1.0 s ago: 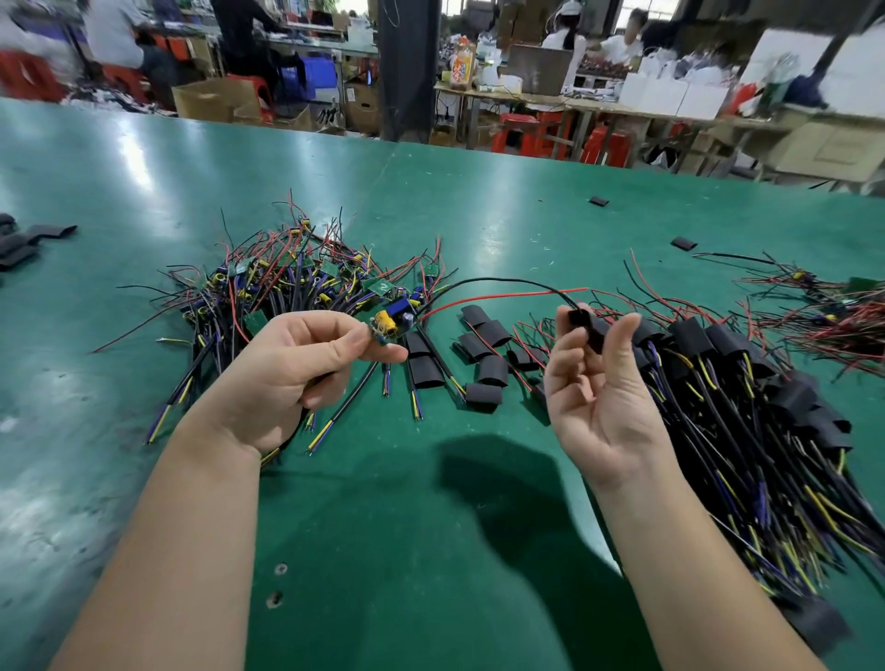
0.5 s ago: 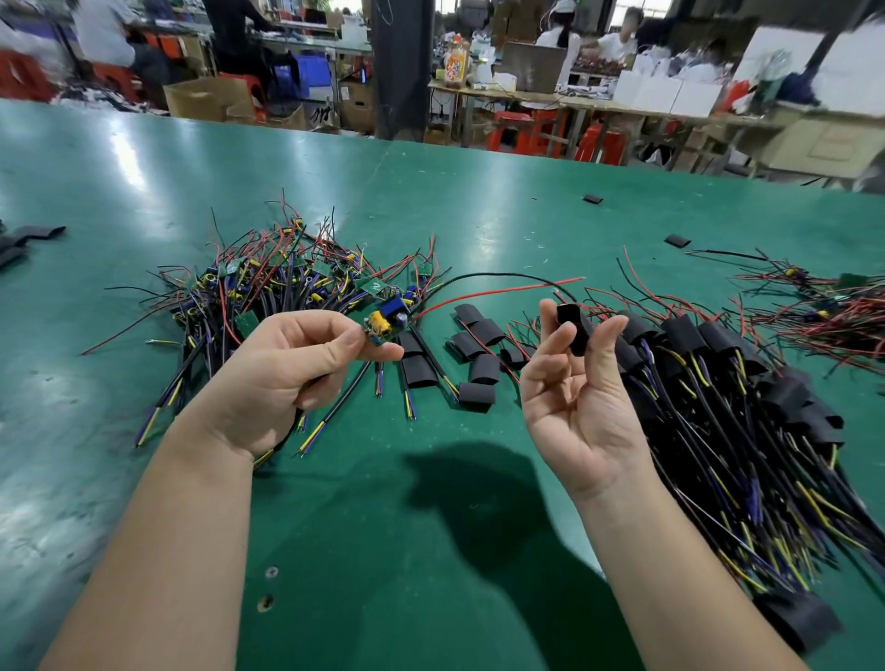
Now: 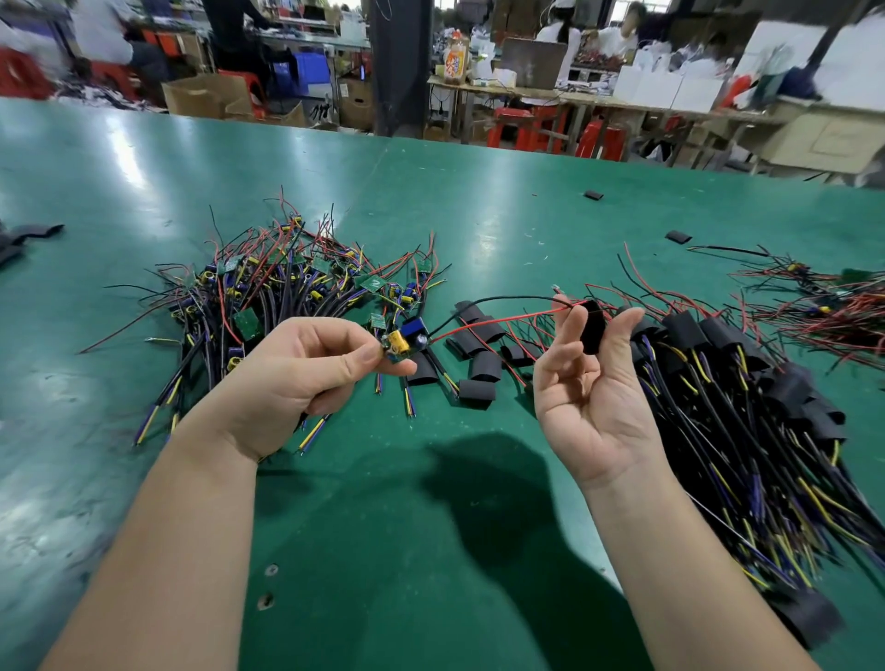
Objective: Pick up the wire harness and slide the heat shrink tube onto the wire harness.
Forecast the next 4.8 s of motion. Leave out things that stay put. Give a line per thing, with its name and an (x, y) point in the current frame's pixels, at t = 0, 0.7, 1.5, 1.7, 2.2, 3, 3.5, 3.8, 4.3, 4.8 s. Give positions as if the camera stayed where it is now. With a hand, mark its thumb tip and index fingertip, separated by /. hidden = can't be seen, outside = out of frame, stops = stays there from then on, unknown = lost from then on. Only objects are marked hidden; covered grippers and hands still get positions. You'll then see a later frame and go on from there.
wire harness with small circuit board: (405, 338) (405, 346) (463, 358) (460, 354) (469, 348) (467, 344) (461, 352) (465, 357) (465, 363) (468, 345)
black heat shrink tube: (590, 327) (554, 330) (506, 348) (507, 345) (498, 342) (483, 338) (477, 350) (481, 358) (473, 365) (478, 345)
left hand: (375, 345)/(386, 369) (387, 358)/(387, 386) (439, 363)/(448, 392) (436, 359)/(447, 387) (446, 350)/(452, 370) (453, 350)/(449, 340) (454, 358)/(439, 353) (454, 362)/(442, 356) (443, 362)/(441, 356) (448, 348)/(444, 332)
right hand: (634, 313)/(568, 309) (598, 320)/(545, 317) (511, 358)/(507, 327) (518, 358)/(510, 330) (498, 352)/(506, 341) (493, 349)/(481, 309) (474, 378)/(476, 327) (465, 379)/(463, 347) (452, 381)/(460, 348) (493, 342)/(485, 295)

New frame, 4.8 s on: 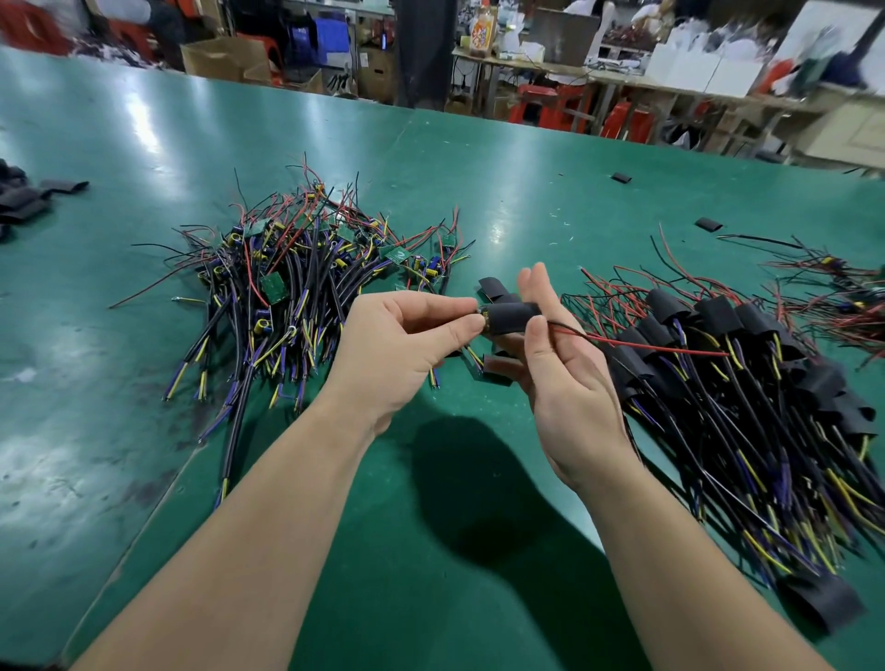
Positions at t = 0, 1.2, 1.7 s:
left hand: (480, 320)/(477, 304) (476, 326)/(477, 322) (473, 330)/(472, 331)
right hand: (527, 316)/(523, 267) (535, 319)/(512, 282) (518, 328)/(508, 296)

